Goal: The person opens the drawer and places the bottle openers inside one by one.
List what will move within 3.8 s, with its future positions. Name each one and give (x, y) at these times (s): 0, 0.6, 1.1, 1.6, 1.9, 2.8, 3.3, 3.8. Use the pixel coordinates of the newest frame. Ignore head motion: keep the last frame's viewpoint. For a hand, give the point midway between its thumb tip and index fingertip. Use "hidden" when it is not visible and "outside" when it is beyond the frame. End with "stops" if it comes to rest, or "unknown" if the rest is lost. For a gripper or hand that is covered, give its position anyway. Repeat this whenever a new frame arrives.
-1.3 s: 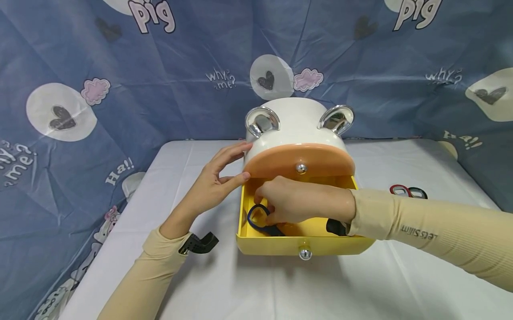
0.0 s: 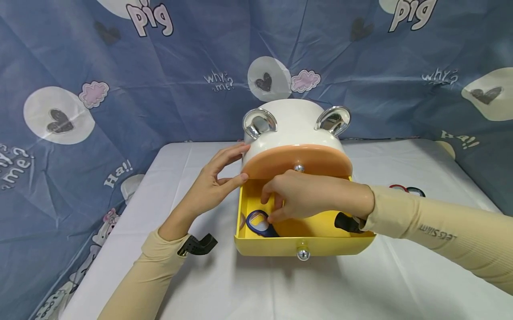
right hand: (261, 215) (266, 206) (270, 200) (282, 190) (292, 183) (339, 162) (368, 151) (385, 149)

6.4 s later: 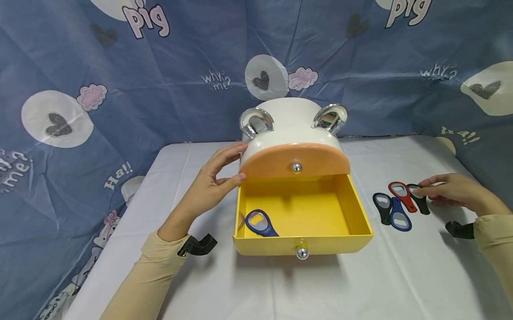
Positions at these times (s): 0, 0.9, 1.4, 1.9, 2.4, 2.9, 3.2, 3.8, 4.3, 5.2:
black bottle opener: (418, 197) hidden hidden hidden (420, 166) (400, 156) (386, 154) (357, 163) (333, 175) (302, 204)

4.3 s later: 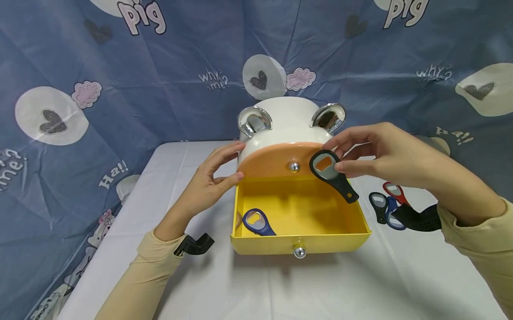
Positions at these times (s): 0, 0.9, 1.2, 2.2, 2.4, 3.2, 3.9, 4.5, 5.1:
black bottle opener: (333, 174) (302, 203) (301, 208) (289, 222) (282, 221) stops
right hand: (325, 161) (286, 193) (284, 199) (276, 221) (275, 219) (278, 213) (282, 202) (311, 179) (341, 164)

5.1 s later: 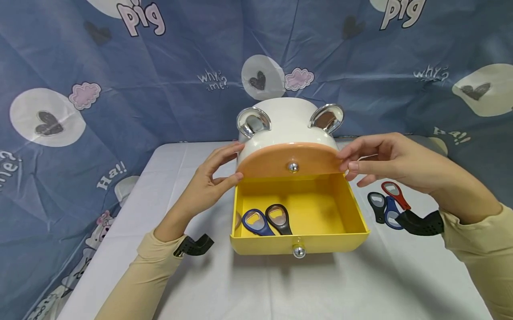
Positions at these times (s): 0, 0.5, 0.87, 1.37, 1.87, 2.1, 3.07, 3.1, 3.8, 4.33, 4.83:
right hand: (339, 164) (363, 162) (377, 164) (388, 170) unknown

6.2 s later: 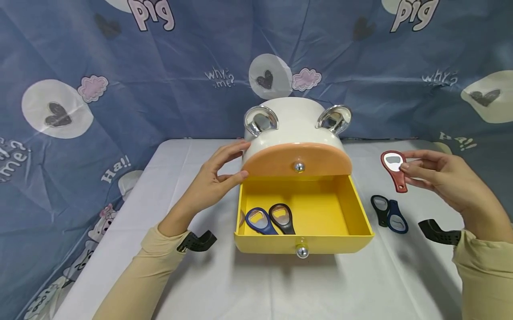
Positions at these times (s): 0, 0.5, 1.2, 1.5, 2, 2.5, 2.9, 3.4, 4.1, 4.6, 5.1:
red bottle opener: (394, 169) (380, 171) (355, 185) (345, 191) (330, 203) (318, 209) stops
right hand: (395, 165) (379, 162) (354, 174) (340, 180) (323, 195) (309, 204) (308, 204) (314, 202) (314, 234) (301, 260) (296, 261)

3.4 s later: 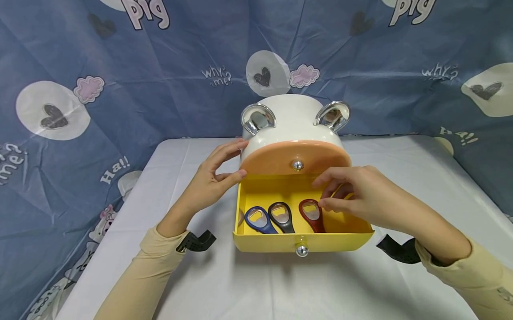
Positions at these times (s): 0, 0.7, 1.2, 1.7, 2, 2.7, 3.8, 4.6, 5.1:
yellow drawer with silver knob: (301, 222) (301, 222) (301, 222) (301, 222) (302, 222) (299, 206) (293, 186) stops
right hand: (313, 200) (313, 233) (301, 259) (295, 261) (295, 258) (293, 235) (287, 197) (296, 206) (289, 215)

